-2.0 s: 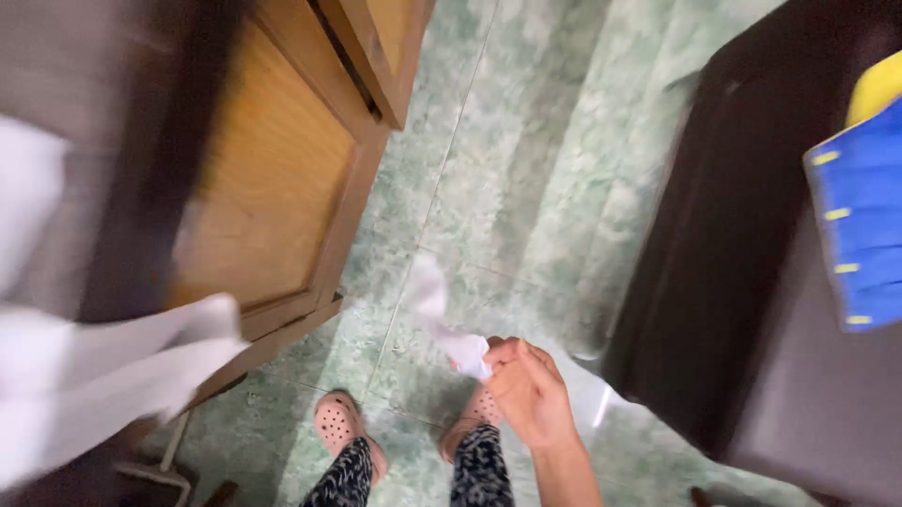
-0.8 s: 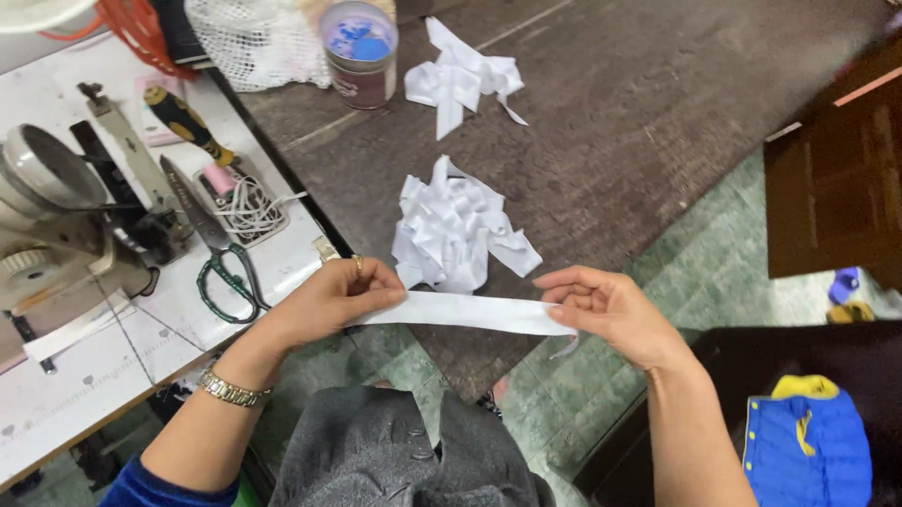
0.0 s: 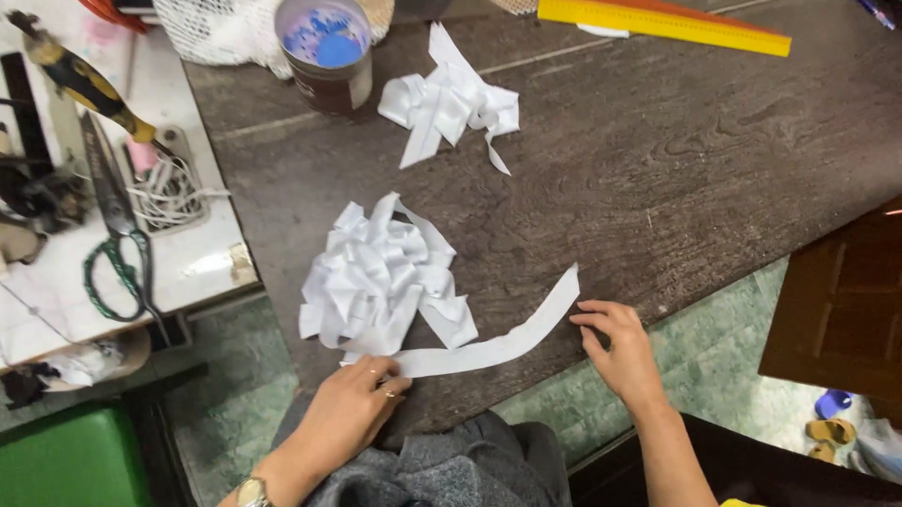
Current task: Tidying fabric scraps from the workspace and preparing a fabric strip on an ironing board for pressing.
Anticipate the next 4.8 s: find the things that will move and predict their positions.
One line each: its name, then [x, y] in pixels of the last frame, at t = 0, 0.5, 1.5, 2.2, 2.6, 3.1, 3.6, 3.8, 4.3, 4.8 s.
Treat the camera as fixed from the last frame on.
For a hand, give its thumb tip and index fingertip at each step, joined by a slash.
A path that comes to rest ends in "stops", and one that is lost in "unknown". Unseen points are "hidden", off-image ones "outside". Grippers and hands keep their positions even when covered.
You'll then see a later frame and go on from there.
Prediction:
short white fabric scrap: [482, 353] [489, 352] [511, 319] [517, 220] [580, 232] [725, 186] outside [844, 160] [673, 234] [675, 227]
long white fabric strip with blue line: [448, 101] [448, 101] [448, 101] [448, 101] [445, 108] [469, 148] [499, 156] stops
left hand: [397, 393]/[404, 381] [376, 385]/[370, 365] [442, 367]/[431, 370] [432, 200]/[430, 188] [410, 156]/[417, 143] [588, 248]/[585, 242] [708, 231]/[689, 226] [745, 130]/[738, 127] [645, 219]/[630, 213] [633, 199]/[625, 198]
right hand: [585, 331]/[572, 320] [573, 325]/[564, 312] [580, 289]/[590, 294] [601, 217]/[591, 202] [644, 229]/[632, 226] [822, 179]/[834, 163] outside [871, 140]/[861, 134] [720, 245]/[719, 240] [721, 244]/[722, 246]

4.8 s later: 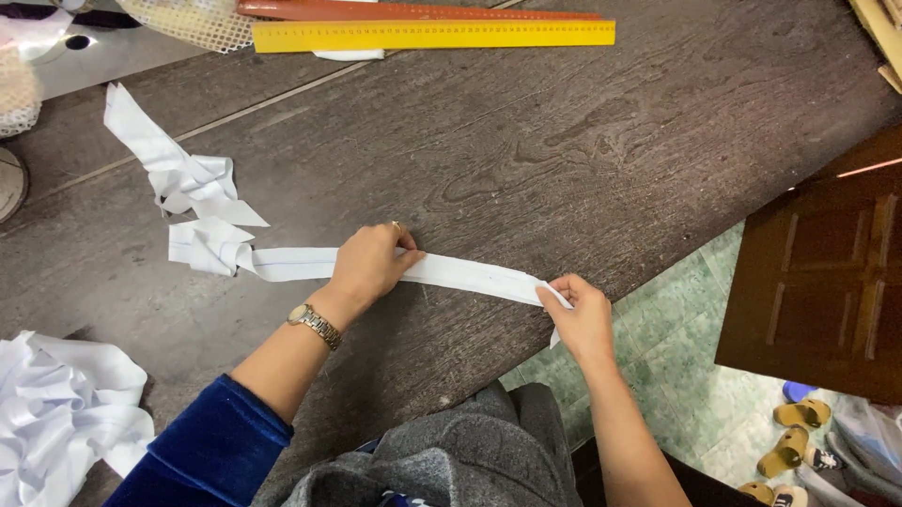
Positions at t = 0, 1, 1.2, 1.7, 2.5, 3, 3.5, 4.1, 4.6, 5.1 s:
short white fabric scrap: [479, 279] [51, 456] outside outside hidden hidden hidden hidden hidden hidden
long white fabric strip with blue line: [218, 239] [218, 239] [218, 239] [218, 239] [218, 239] [332, 217] [251, 225] [227, 216] [225, 204] [225, 204]
left hand: [414, 257]/[411, 254] [54, 458]/[74, 434] outside outside outside unknown
right hand: [541, 290]/[547, 291] [60, 427]/[20, 432] outside [91, 400]/[97, 399] [153, 392]/[158, 393] [489, 274]/[531, 261] [220, 254]/[278, 195] [315, 246]/[300, 217] outside [479, 50]/[467, 21]

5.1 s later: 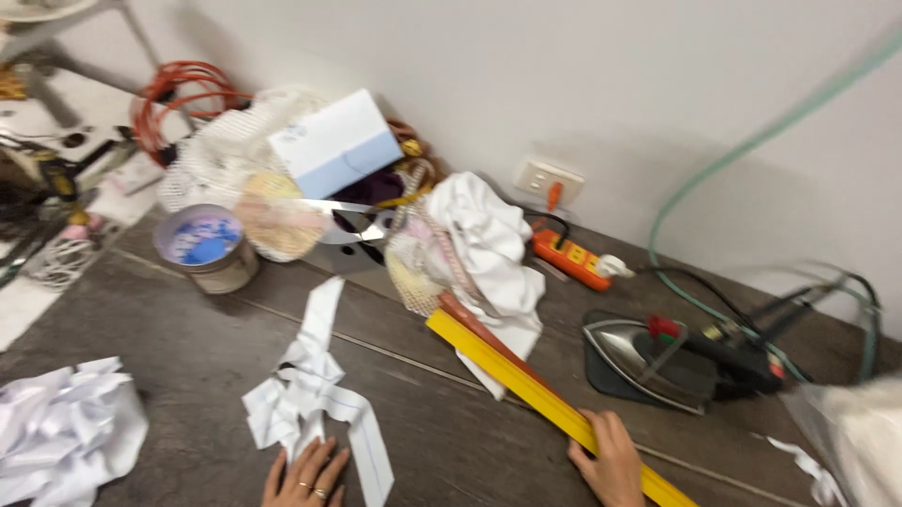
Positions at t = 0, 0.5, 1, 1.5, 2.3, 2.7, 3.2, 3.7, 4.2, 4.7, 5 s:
yellow and brown ruler pair: [550, 399] [381, 263] [321, 254] stops
white and yellow measuring tape: [430, 232] [430, 232] [430, 232] [430, 232] [430, 232] [430, 232] [430, 228] [442, 264] [429, 248] [574, 362] outside
clear plastic curved ruler: [335, 218] [335, 218] [335, 218] [335, 218] [335, 218] [335, 218] [335, 218] [335, 218] [369, 223] [343, 279] [405, 326]
left hand: [340, 477]/[344, 448] [346, 478]/[347, 449] [330, 481]/[335, 451] [334, 480]/[341, 451] [334, 480]/[340, 451] [341, 482]/[348, 450] [349, 484]/[352, 447] [355, 489]/[355, 448] [362, 483]/[361, 446] [373, 391]/[386, 359] [421, 381]/[434, 355]
right hand: [575, 439]/[580, 413] [399, 301]/[416, 271] [464, 267]/[471, 247] [743, 401]/[740, 343] [643, 301]/[631, 291] [437, 262]/[445, 242] [440, 249]/[441, 239] [439, 261]/[454, 266] [449, 238]/[431, 237] [570, 378]/[578, 393] outside

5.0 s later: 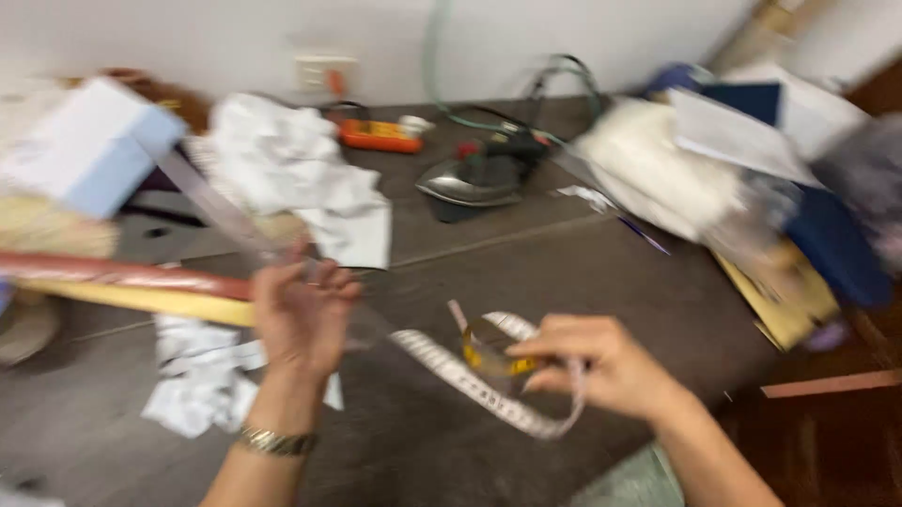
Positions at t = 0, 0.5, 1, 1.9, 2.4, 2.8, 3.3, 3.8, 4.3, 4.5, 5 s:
white and yellow measuring tape: [521, 394] [894, 457] outside outside outside outside hidden hidden hidden hidden hidden
clear plastic curved ruler: [261, 242] outside outside [850, 310] [850, 311] [850, 312] [866, 366] outside outside outside hidden
left hand: [302, 270]/[300, 248] [847, 472]/[850, 459] outside [799, 355]/[804, 355] unknown
right hand: [527, 389]/[511, 354] outside/[900, 422] outside outside outside unknown

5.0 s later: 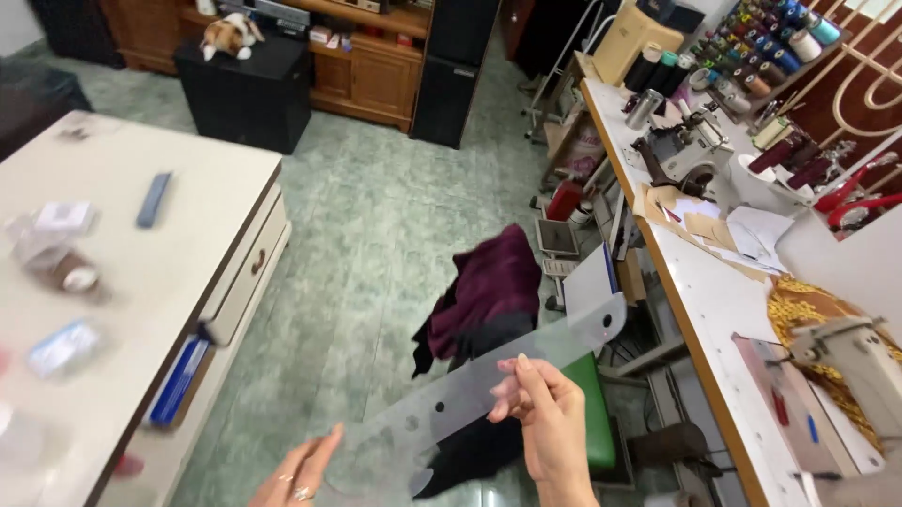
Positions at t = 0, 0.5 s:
clear plastic curved ruler: [472, 392] [484, 148]
left hand: [348, 485]/[346, 430] [433, 192]/[430, 163]
right hand: [521, 357]/[500, 372] [541, 196]/[530, 201]

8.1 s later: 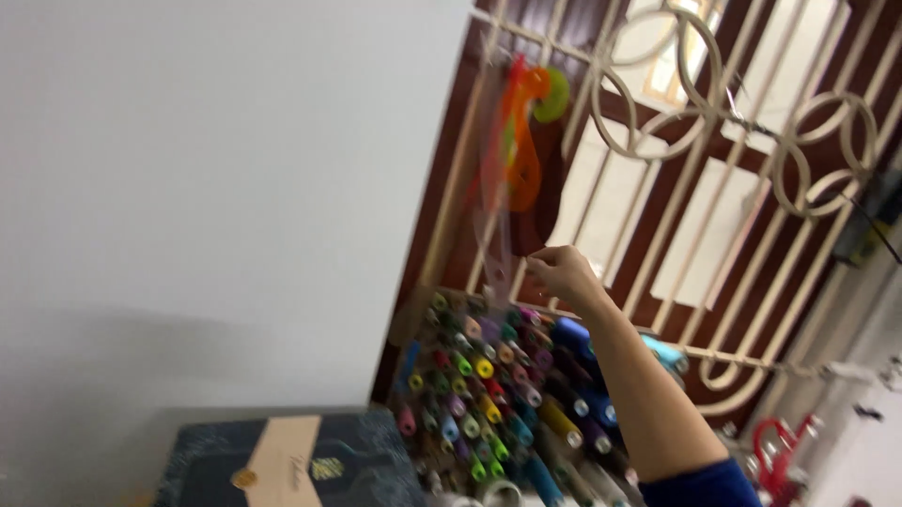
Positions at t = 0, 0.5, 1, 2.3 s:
right hand: [529, 263]/[528, 260] outside unknown

